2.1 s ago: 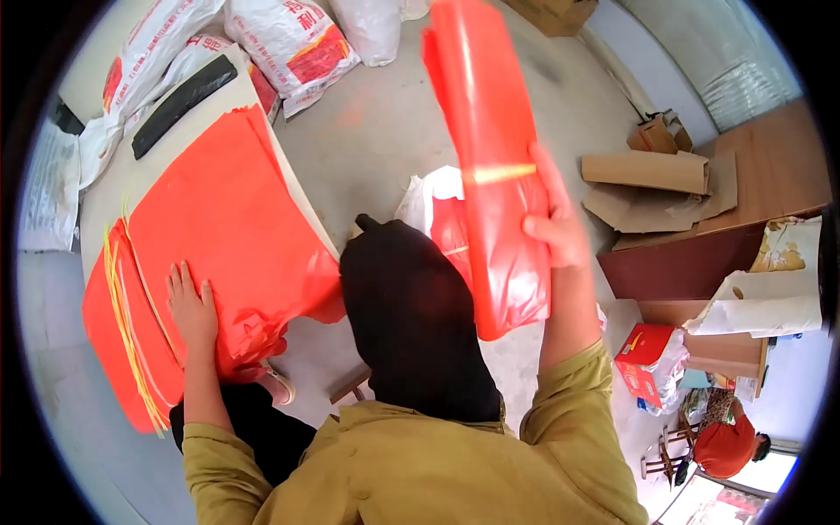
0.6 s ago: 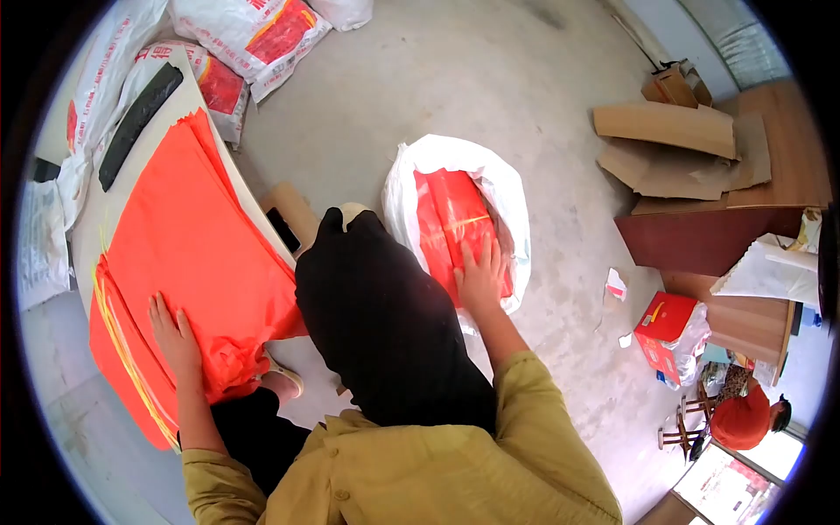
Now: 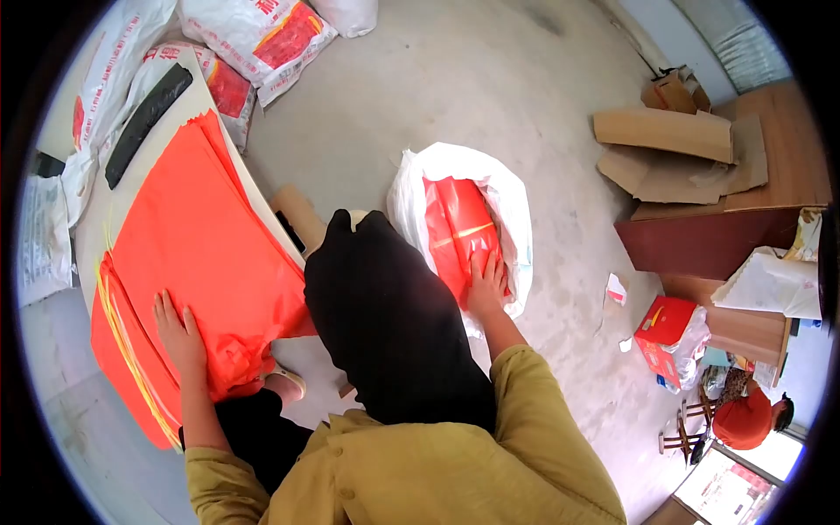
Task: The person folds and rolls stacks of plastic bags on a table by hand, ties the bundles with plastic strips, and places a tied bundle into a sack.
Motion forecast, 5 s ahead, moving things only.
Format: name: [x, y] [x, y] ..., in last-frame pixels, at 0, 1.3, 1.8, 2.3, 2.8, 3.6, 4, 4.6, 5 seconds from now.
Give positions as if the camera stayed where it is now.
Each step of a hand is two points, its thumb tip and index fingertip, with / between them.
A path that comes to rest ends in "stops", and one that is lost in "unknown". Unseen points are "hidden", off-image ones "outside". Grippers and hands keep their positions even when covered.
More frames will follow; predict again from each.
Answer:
red bag bundle with yellow tie: [466, 235] [451, 207] hidden hidden hidden hidden hidden hidden hidden
red bag bundle with white tie: [203, 256] [203, 256] [203, 256] [203, 256] [203, 256] [197, 260] [202, 261] [197, 265] [195, 276]
yellow plastic strip: [141, 325] [141, 325] [141, 325] [152, 325] [128, 373] stops
left hand: [183, 308]/[163, 290] [189, 310]/[163, 295] [141, 349]/[129, 344] [155, 354]/[155, 355] [129, 392]/[131, 393] [181, 385]/[176, 375] [181, 382]/[177, 375] [156, 376]/[159, 359] [175, 397]/[164, 371]
right hand: [470, 290]/[476, 253] [450, 241]/[453, 224] [204, 334]/[181, 316] [208, 334]/[200, 322] [208, 334]/[201, 324] [218, 356]/[210, 344] [260, 366]/[244, 352] [219, 349]/[213, 332] [222, 363]/[222, 356]

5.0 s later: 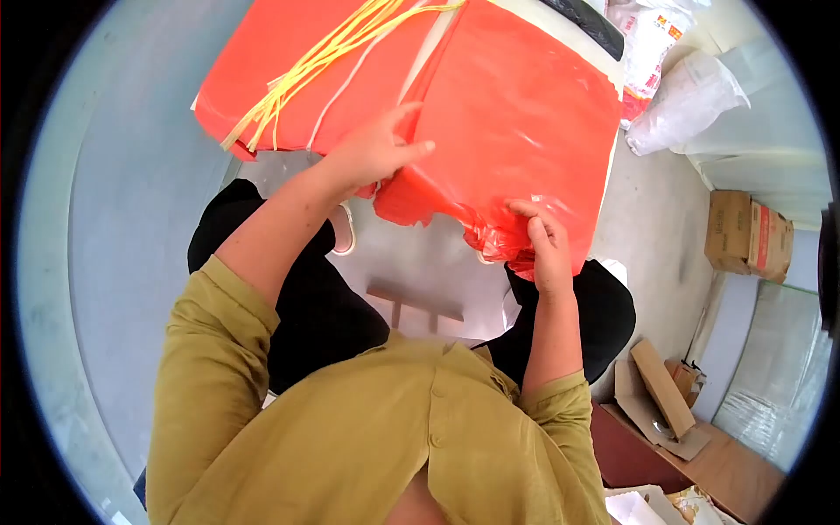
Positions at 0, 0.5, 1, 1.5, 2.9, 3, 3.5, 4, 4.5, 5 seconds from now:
left hand: [430, 148]/[417, 110] [400, 216]/[426, 171] [412, 200]/[436, 185] [426, 180]/[438, 185] [485, 216]/[506, 205] [487, 209]/[503, 205] [486, 198]/[512, 196] [489, 213]/[506, 212] [480, 220]/[495, 218] [487, 221]/[504, 220]
right hand: [524, 219]/[511, 209] [479, 224]/[492, 195] [398, 266]/[386, 255] [464, 223]/[453, 201] [526, 230]/[524, 216] [551, 228]/[550, 211] [610, 228]/[617, 218] [581, 261]/[602, 247] [580, 290]/[579, 276] [551, 187]/[537, 174]

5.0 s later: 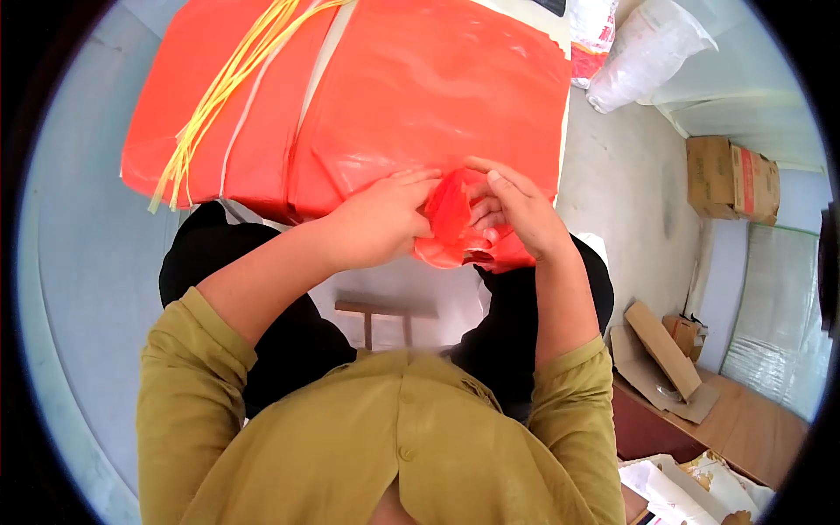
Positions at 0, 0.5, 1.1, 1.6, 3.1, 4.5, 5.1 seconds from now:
red bag bundle with white tie: [436, 105] [440, 110] [441, 118] [443, 118] [447, 129] [456, 108] [455, 103]
left hand: [414, 234]/[434, 230] [417, 240]/[419, 234] [421, 210]/[416, 201] [420, 212]/[430, 187] [342, 152]/[347, 129] [338, 80]/[338, 86] [383, 156]/[417, 106]
right hand: [482, 181]/[467, 167] [446, 186]/[446, 150] [461, 177]/[455, 153] [460, 228]/[446, 199] [525, 196]/[526, 182] [560, 158]/[554, 148] [496, 183]/[496, 138]

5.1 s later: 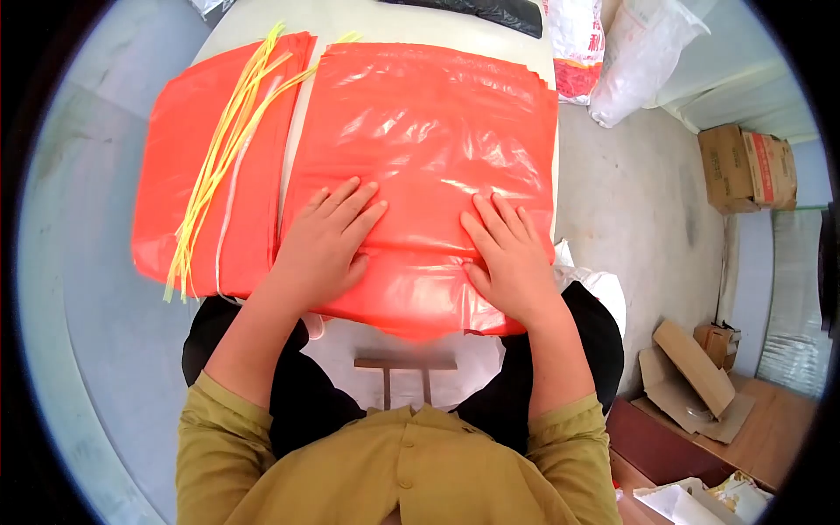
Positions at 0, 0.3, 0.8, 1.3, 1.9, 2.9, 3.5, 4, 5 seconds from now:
red bag bundle with white tie: [420, 184] [422, 172] [418, 202] [428, 185] [434, 221] [433, 221] [437, 206] [435, 214] [421, 231]
left hand: [355, 252]/[379, 198] [328, 219]/[352, 174] [315, 225]/[317, 190] [362, 210]/[391, 167] [343, 240]/[352, 209] [367, 256]/[382, 211] [360, 241]/[389, 220] [367, 236]/[389, 207] [342, 227]/[348, 213]
right hand: [476, 261]/[469, 215] [491, 235]/[479, 194] [541, 251]/[522, 225] [498, 223]/[481, 180] [565, 190]/[564, 156] [393, 260]/[400, 205] [513, 182]/[536, 146] [476, 203]/[451, 163] [458, 264]/[482, 220]

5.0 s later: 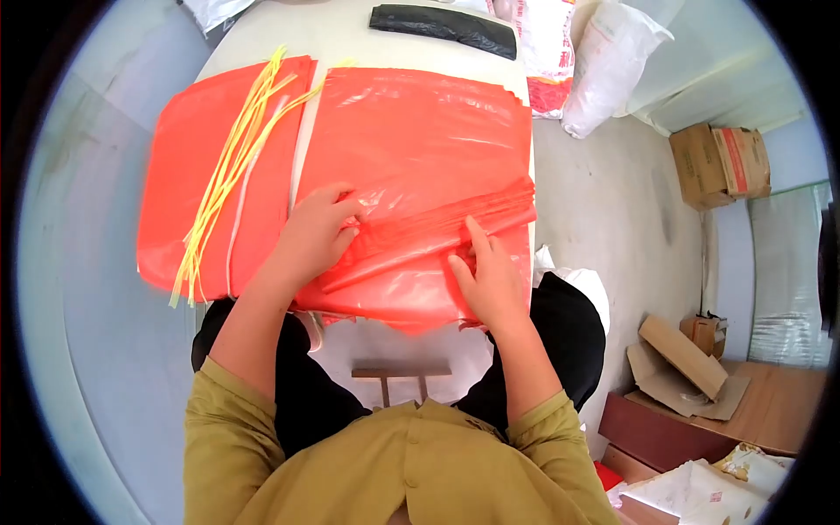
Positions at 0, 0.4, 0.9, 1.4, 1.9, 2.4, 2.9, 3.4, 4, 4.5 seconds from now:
red bag bundle with white tie: [420, 230] [411, 209] [406, 207] [417, 203] [409, 220] [407, 215] [407, 215] [407, 215] [414, 222] [413, 226]
white plastic strip: [244, 194] [244, 194] [244, 194] [267, 206] [358, 193] [367, 188] [464, 198] [405, 186] [410, 195] [410, 216]
left hand: [351, 228]/[357, 215] [388, 293]/[382, 254] [374, 278]/[367, 234] [263, 223]/[259, 225] [368, 201]/[383, 199] [358, 181]/[368, 190] [364, 173]/[367, 179] [409, 205]/[410, 195] [407, 198]/[397, 207] [398, 210]/[393, 216]
right hand: [454, 257]/[472, 220] [427, 215]/[463, 164] [408, 229]/[447, 172] [424, 220]/[450, 188] [423, 225]/[416, 219] [472, 222]/[470, 211] [476, 192]/[458, 197] [409, 209]/[400, 194] [419, 198]/[415, 193] [412, 225]/[408, 217]

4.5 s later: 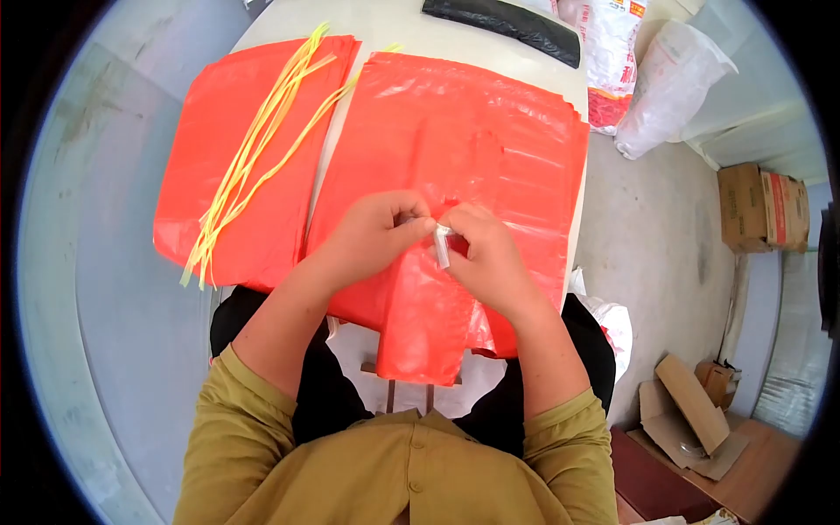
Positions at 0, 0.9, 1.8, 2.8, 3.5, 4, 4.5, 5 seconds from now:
white plastic strip: [441, 234] [404, 232] [419, 238] [429, 236] [428, 243] [434, 241] [436, 246] [431, 221]
left hand: [428, 227]/[422, 233] [398, 231]/[380, 238] [419, 224]/[426, 223] [427, 236]/[423, 243] [426, 230]/[423, 240] [414, 214]/[405, 210] [406, 272]/[418, 242] [412, 236]/[423, 228]
right hand: [441, 247]/[438, 237] [414, 249]/[432, 259] [430, 239]/[436, 240] [441, 236]/[438, 225] [438, 244]/[436, 238] [446, 261]/[446, 246] [478, 278]/[515, 219] [479, 251]/[492, 202]

